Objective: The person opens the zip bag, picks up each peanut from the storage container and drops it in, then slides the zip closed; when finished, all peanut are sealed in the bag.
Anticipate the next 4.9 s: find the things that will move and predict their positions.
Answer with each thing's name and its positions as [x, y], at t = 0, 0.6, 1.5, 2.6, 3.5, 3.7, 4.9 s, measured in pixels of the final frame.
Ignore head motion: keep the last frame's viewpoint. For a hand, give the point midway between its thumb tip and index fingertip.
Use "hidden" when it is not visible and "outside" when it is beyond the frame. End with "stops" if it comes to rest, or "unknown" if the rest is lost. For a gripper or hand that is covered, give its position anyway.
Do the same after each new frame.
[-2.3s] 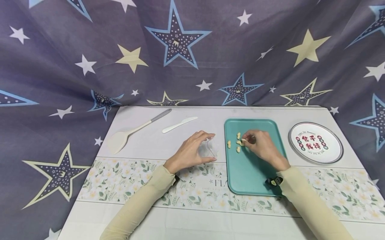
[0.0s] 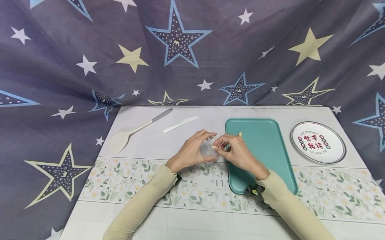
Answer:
peanut in shell: hidden hidden hidden [238, 148] [238, 149] [238, 148] [221, 144]
right hand: [210, 148] [211, 149] [230, 149] [234, 149] [233, 149] [232, 148] [217, 145]

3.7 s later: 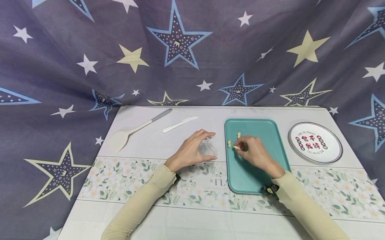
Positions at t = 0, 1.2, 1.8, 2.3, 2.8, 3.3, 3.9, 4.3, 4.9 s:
peanut in shell: [236, 147] [220, 144] [214, 147] [214, 147] hidden hidden hidden hidden hidden
right hand: [231, 148] [216, 145] [210, 148] [211, 148] [219, 147] [229, 148] [237, 142] stops

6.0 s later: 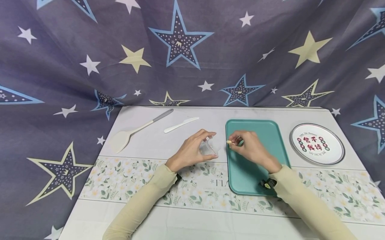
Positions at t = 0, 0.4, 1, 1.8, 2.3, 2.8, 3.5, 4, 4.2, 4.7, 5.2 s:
peanut in shell: [229, 142] [221, 141] [213, 144] hidden hidden hidden hidden hidden hidden hidden hidden
right hand: [225, 143] [217, 142] [210, 146] [212, 147] [218, 143] [226, 141] [235, 134] stops

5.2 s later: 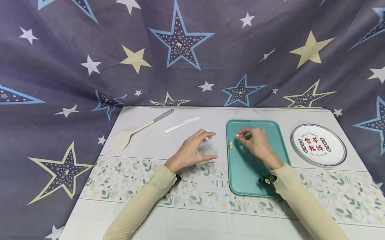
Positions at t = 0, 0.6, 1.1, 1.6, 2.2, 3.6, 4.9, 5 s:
peanut in shell: [238, 135] [230, 139] [220, 144] [215, 147] hidden hidden hidden hidden
right hand: [233, 135] [225, 139] [216, 144] [210, 147] [213, 147] [226, 142] stops

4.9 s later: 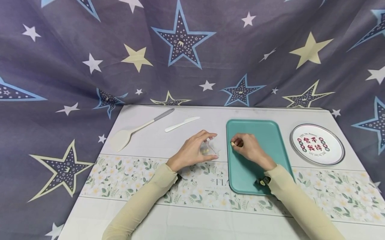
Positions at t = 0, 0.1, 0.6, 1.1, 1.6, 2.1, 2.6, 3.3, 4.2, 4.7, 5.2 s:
peanut in shell: [233, 143] [233, 143] [230, 143] [221, 144] [214, 147] hidden hidden hidden hidden hidden hidden
left hand: [213, 146] [213, 146] [214, 146] [214, 146] [215, 147] [214, 146] [214, 145] [214, 144] [215, 143] [208, 133] [204, 135]
right hand: [228, 144] [229, 144] [225, 144] [217, 145] [211, 149] [212, 150] [217, 143] [216, 143] [213, 143] [215, 141] [214, 139]

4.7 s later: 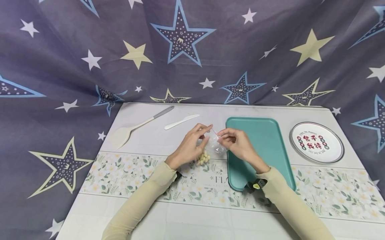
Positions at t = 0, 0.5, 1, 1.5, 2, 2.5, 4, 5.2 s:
clear zip bag: [211, 148] [209, 151] [206, 152] [204, 153] [202, 153] stops
left hand: [207, 131] [203, 133] [197, 132] [195, 133] [192, 134] [190, 133] stops
right hand: [214, 139] [214, 137] [208, 136] [201, 135] [195, 135] [192, 134] [200, 136] [209, 136]

